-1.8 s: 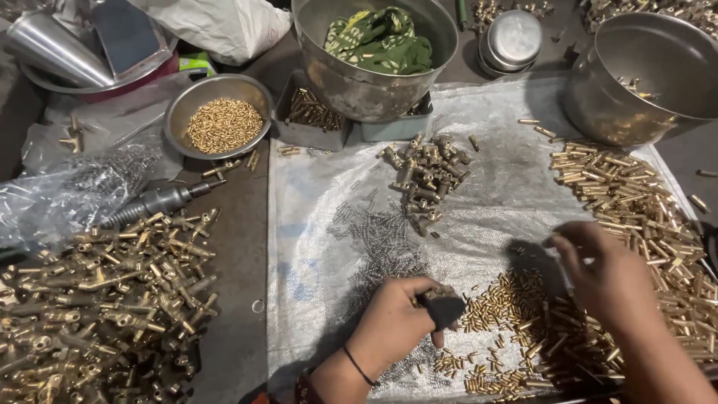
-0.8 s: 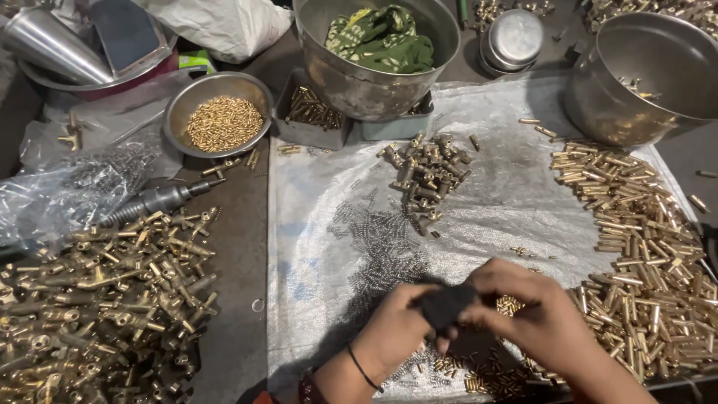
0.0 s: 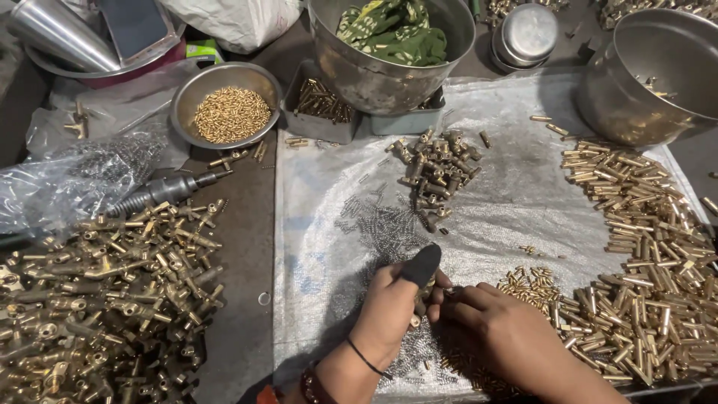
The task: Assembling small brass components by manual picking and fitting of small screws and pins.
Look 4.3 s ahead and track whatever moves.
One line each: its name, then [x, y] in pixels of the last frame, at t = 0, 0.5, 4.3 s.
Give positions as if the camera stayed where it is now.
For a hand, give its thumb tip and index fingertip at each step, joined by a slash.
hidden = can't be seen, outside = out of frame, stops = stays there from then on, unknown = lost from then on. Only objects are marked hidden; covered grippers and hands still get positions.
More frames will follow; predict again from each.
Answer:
left hand: [428, 256]/[443, 286] [431, 260]/[443, 292] [443, 266]/[457, 280]
right hand: [459, 342]/[443, 311] [464, 300]/[463, 285] [712, 63]/[680, 66]

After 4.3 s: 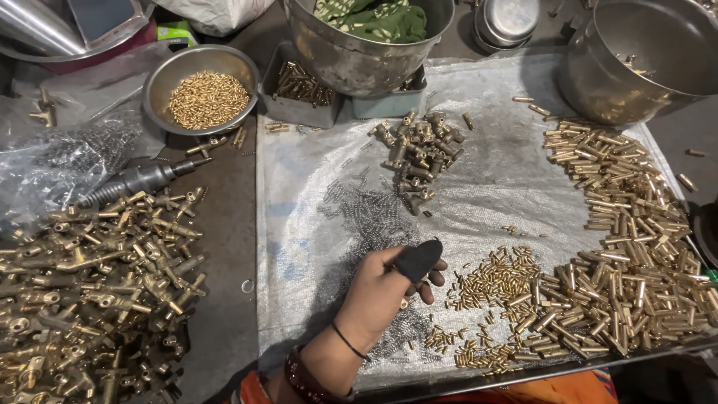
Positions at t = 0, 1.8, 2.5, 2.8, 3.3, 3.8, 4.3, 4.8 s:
brass valve body: [411, 288] [90, 262] hidden hidden hidden hidden hidden hidden
brass valve body: hidden hidden hidden [435, 218] [330, 246] [334, 242] [328, 289] [361, 326]
bunch of small steel springs: [374, 233] [374, 233] [374, 233] [374, 233] [387, 260] [487, 231] [476, 212] [476, 212]
left hand: [428, 253]/[442, 266] [142, 251]/[114, 237] [427, 287]/[430, 276] [412, 272]/[411, 255] [359, 247]/[355, 230] [350, 245]/[346, 230] [340, 299]/[343, 273] [358, 332]/[357, 330]
right hand: [693, 39]/[661, 42] [510, 388]/[489, 369] [425, 229]/[419, 208] [448, 228]/[442, 213] [394, 348]/[354, 319] [496, 295]/[485, 242] [534, 325]/[523, 287] [540, 221]/[542, 205]

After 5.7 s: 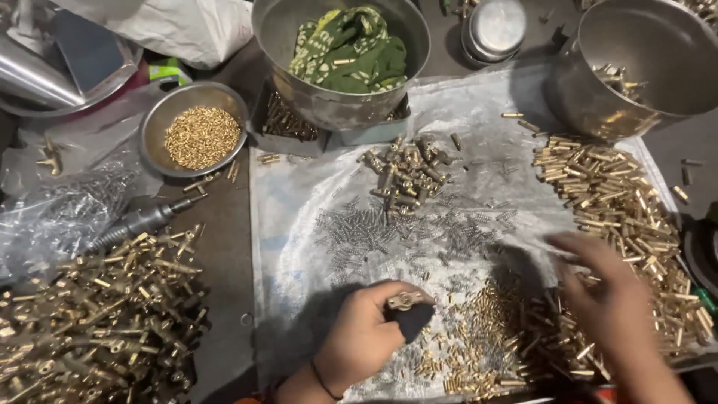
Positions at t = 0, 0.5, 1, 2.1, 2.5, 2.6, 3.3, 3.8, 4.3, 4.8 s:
brass valve body: [404, 301] [410, 286] [442, 321] [423, 307] [400, 301] [399, 300] [413, 314] hidden hidden hidden
left hand: [427, 319]/[432, 308] [435, 300]/[441, 290] [459, 331]/[462, 322] [421, 296]/[436, 303] [390, 271]/[415, 306] [390, 273]/[415, 306] [405, 292]/[424, 307] [403, 293]/[420, 299] [420, 306]/[422, 293] [409, 306]/[419, 280]
right hand: [551, 278]/[545, 253] [584, 262]/[577, 244] [571, 264]/[565, 244] [470, 277]/[467, 253] [434, 287]/[433, 276] [435, 289]/[438, 279] [431, 310]/[431, 296] [451, 194]/[445, 182] [429, 246]/[425, 234] [433, 258]/[438, 244]

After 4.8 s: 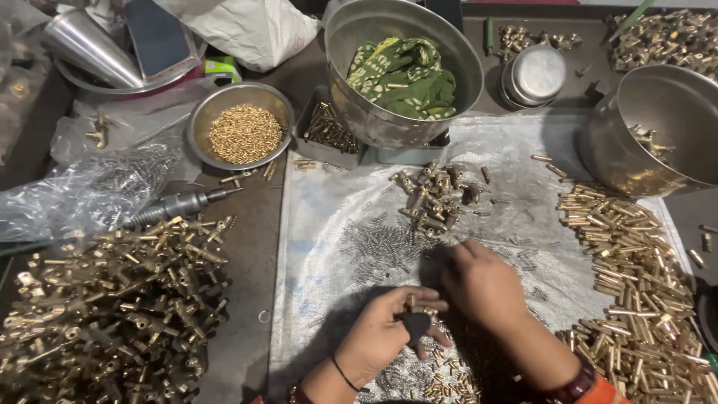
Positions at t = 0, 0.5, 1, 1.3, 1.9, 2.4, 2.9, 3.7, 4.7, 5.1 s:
brass valve body: [417, 306] [435, 327] [436, 331] [434, 336] [460, 333] [463, 338] [423, 324] [413, 318] [422, 336] hidden
left hand: [422, 319]/[434, 294] [440, 345]/[438, 312] [433, 353]/[438, 326] [446, 357]/[442, 338] [474, 348]/[476, 341] [472, 359]/[472, 352] [432, 297]/[444, 311] [406, 291]/[430, 315] [423, 303]/[439, 321] [422, 291]/[434, 314]
right hand: [447, 275]/[454, 262] [454, 332]/[451, 320] [515, 289]/[509, 274] [605, 254]/[597, 238] [518, 305]/[513, 301] [485, 329]/[466, 323] [471, 310]/[465, 296] [460, 320]/[458, 303] [446, 320]/[448, 308] [482, 200]/[488, 189]

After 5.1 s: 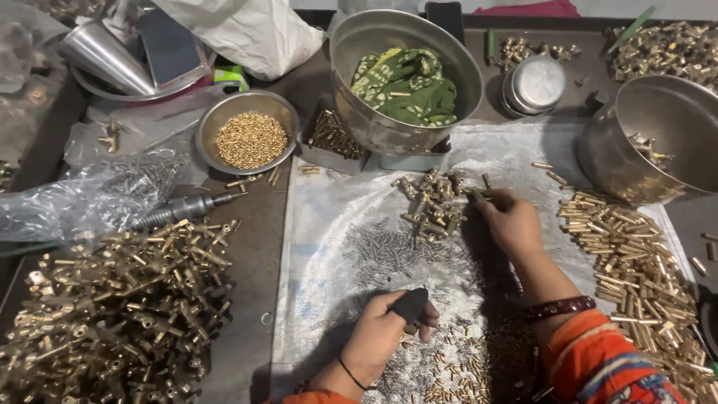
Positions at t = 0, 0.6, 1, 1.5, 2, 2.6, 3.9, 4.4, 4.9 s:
brass valve body: [478, 198] [432, 307] [409, 305] [424, 318] [430, 318] [436, 328] [417, 330] [417, 333] [414, 350]
left hand: [418, 294]/[430, 317] [421, 301]/[429, 293] [429, 313]/[431, 304] [442, 333]/[437, 329] [444, 329]/[447, 323] [448, 338]/[449, 328] [415, 291]/[433, 330] [413, 301]/[429, 322] [422, 309]/[431, 326]
right hand: [481, 206]/[487, 195] [455, 267]/[458, 256] [448, 279]/[454, 260] [442, 321]/[443, 314] [572, 234]/[578, 220] [468, 331]/[455, 323] [473, 342]/[466, 318] [449, 338]/[448, 325] [438, 344]/[442, 333]

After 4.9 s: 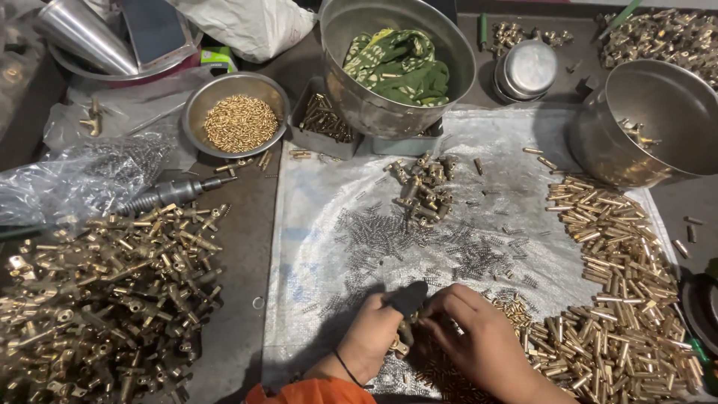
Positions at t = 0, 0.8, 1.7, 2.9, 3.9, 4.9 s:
brass valve body: hidden hidden hidden hidden [413, 291] [424, 300]
small heap of brass valve bodies: [423, 190] [423, 190] [445, 182] [444, 215] stops
left hand: [412, 292]/[421, 308] [262, 235]/[265, 206] [455, 194]/[441, 163] [436, 264]/[449, 253] [426, 303]/[426, 290] [444, 315]/[448, 306]
right hand: [428, 325]/[432, 314] [488, 329]/[493, 324] [503, 296]/[500, 283] [479, 234]/[484, 221] [447, 298]/[444, 281] [548, 211]/[552, 199]

